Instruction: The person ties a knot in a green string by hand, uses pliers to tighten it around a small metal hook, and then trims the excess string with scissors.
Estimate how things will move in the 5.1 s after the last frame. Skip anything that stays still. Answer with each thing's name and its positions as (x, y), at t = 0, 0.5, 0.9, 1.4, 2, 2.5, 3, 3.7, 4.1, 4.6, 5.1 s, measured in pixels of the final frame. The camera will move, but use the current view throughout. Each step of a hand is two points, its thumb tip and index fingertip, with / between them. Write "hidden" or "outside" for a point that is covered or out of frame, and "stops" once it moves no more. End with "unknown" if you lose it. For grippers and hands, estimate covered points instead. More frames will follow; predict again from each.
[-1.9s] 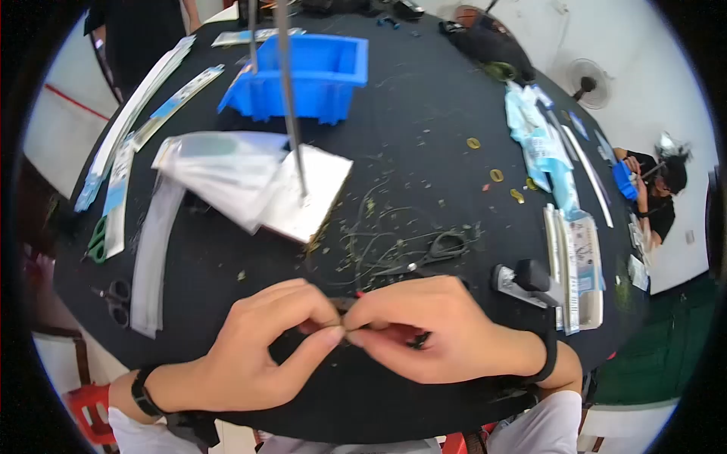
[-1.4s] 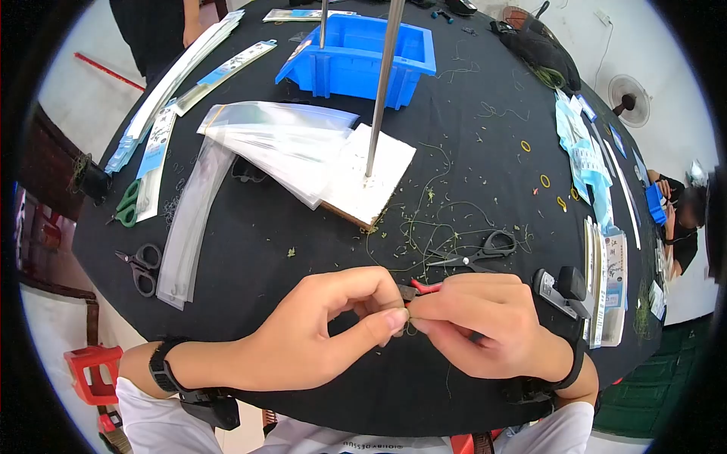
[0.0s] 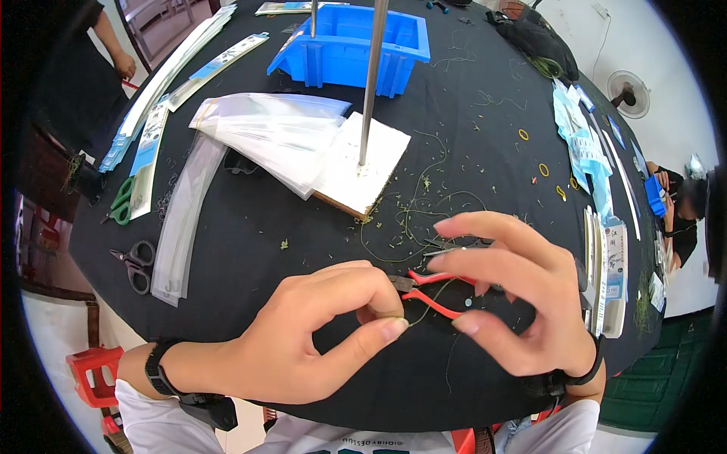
thin green string: (416, 320) (417, 334) (416, 331) (419, 330) (421, 329) (419, 343) (426, 328) (420, 344) (424, 346) (418, 341) (418, 332)
left hand: (395, 329)/(382, 332) (395, 333)/(398, 327) (386, 330)/(400, 320) (385, 333)/(399, 320) (388, 338)/(400, 325) (391, 349)/(405, 334) (384, 340)/(398, 328) (387, 351)/(402, 336) (388, 359)/(405, 346) (381, 341)/(403, 335) (378, 333)/(400, 326)
right hand: (460, 313)/(450, 280) (432, 335)/(427, 321) (431, 333)/(425, 323) (434, 328)/(431, 316) (432, 320)/(430, 309) (431, 339)/(428, 332) (451, 294)/(454, 284) (435, 343)/(435, 334) (432, 347)/(438, 339) (439, 342)/(432, 332) (438, 334)/(434, 326)

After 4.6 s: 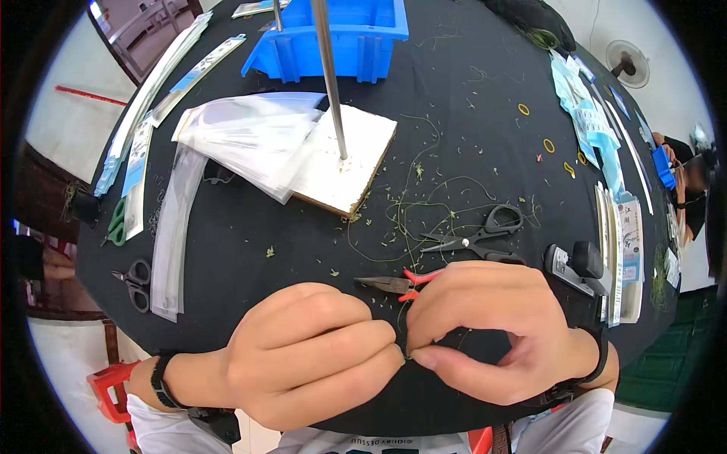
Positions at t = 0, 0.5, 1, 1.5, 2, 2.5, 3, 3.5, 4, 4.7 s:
thin green string: (408, 355) (407, 345) (404, 338) (402, 334) (406, 331) (404, 326) (401, 324) (396, 324) stops
left hand: (369, 354)/(390, 350) (366, 345)/(384, 342) (365, 336)/(387, 335) (365, 332)/(382, 330) (373, 339)/(380, 331) (376, 337)/(373, 332) (377, 333)/(368, 328) (379, 327)/(370, 322) (368, 321)/(360, 316) (365, 325)/(375, 321)
right hand: (432, 354)/(422, 346) (432, 346)/(424, 339) (438, 341)/(427, 327) (438, 336)/(426, 325) (427, 340)/(405, 305) (429, 324)/(418, 295) (417, 323)/(417, 315) (411, 329)/(412, 316) (434, 308)/(405, 280) (408, 333)/(405, 323)

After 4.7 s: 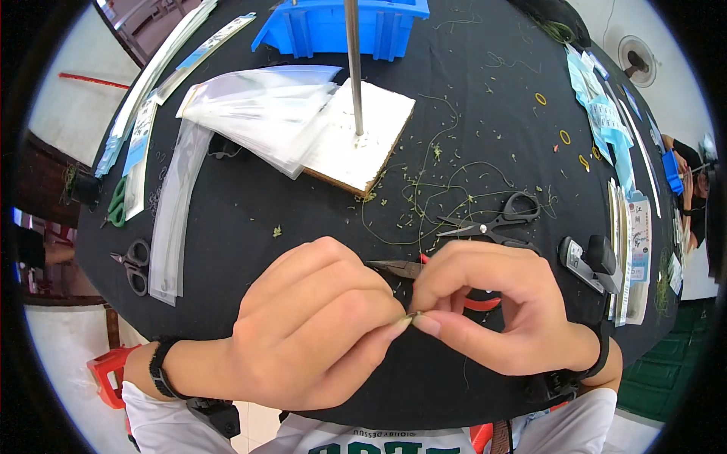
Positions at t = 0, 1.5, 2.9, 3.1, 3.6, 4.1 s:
thin green string: (412, 314) (414, 308) (422, 310) (419, 307) (420, 306) (416, 298)
left hand: (380, 314)/(394, 309) (379, 306)/(388, 302) (398, 317)/(407, 301) (390, 309)/(399, 298) (396, 308)/(398, 296) (394, 302)/(396, 291)
right hand: (427, 322)/(424, 312) (437, 308)/(438, 299) (431, 308)/(419, 309) (431, 306)/(425, 307) (435, 313)/(431, 307) (430, 307)/(422, 303)

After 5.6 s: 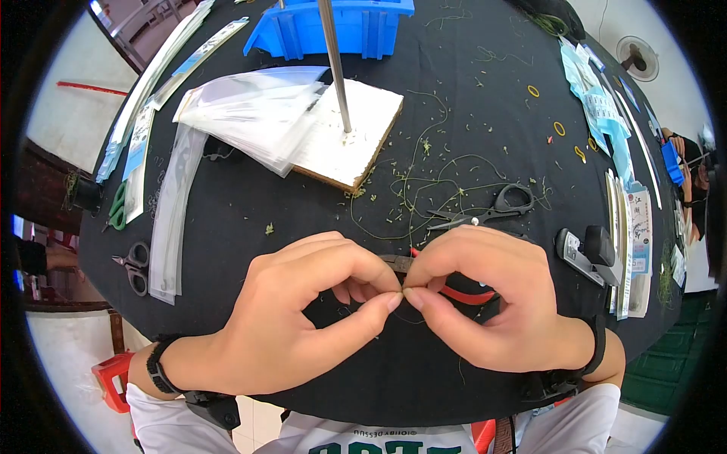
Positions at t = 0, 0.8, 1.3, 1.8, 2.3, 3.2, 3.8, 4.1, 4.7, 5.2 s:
left hand: (384, 304)/(382, 291) (378, 296)/(379, 286) (380, 293)/(381, 283) (380, 297)/(381, 287) (376, 297)/(377, 286) (374, 295)/(378, 283) (375, 294)/(381, 283) (370, 293)/(378, 279) (376, 297)/(382, 281) (370, 292)/(379, 283)

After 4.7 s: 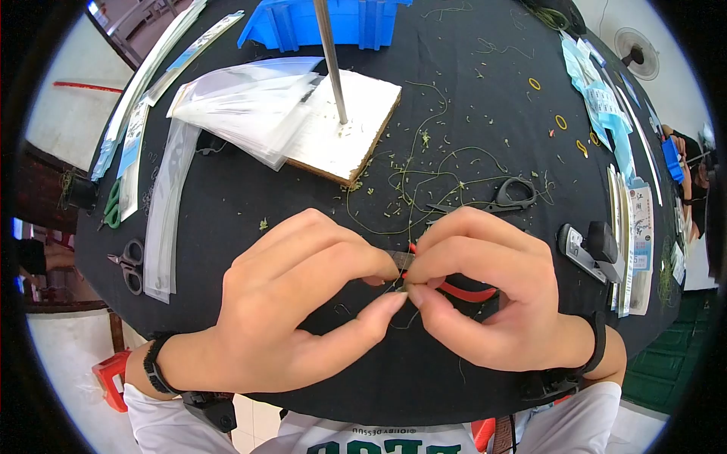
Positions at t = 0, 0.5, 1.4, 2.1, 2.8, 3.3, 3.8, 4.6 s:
left hand: (374, 295)/(380, 279) (369, 290)/(378, 281) (362, 276)/(367, 263) (371, 290)/(376, 273) (375, 293)/(378, 279) (378, 297)/(379, 282) stops

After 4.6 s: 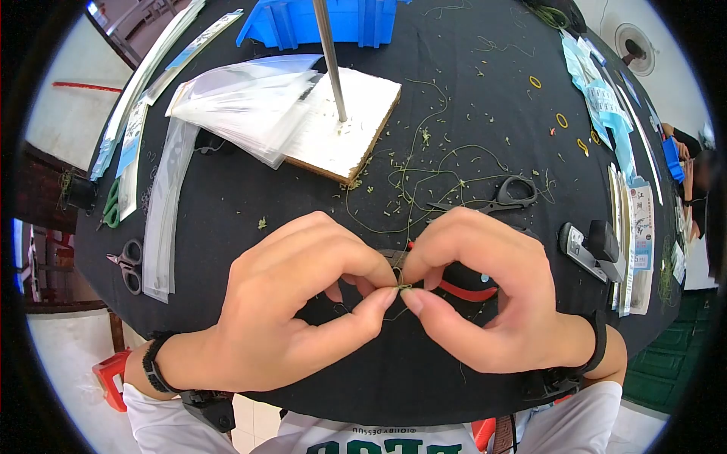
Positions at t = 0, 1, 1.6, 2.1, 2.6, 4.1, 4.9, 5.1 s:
left hand: (377, 298)/(377, 283) (374, 302)/(376, 284) (375, 302)/(377, 285) (373, 301)/(376, 284) (373, 300)/(377, 289) (368, 288)/(380, 276) (362, 292)/(370, 278) (363, 292)/(371, 279)

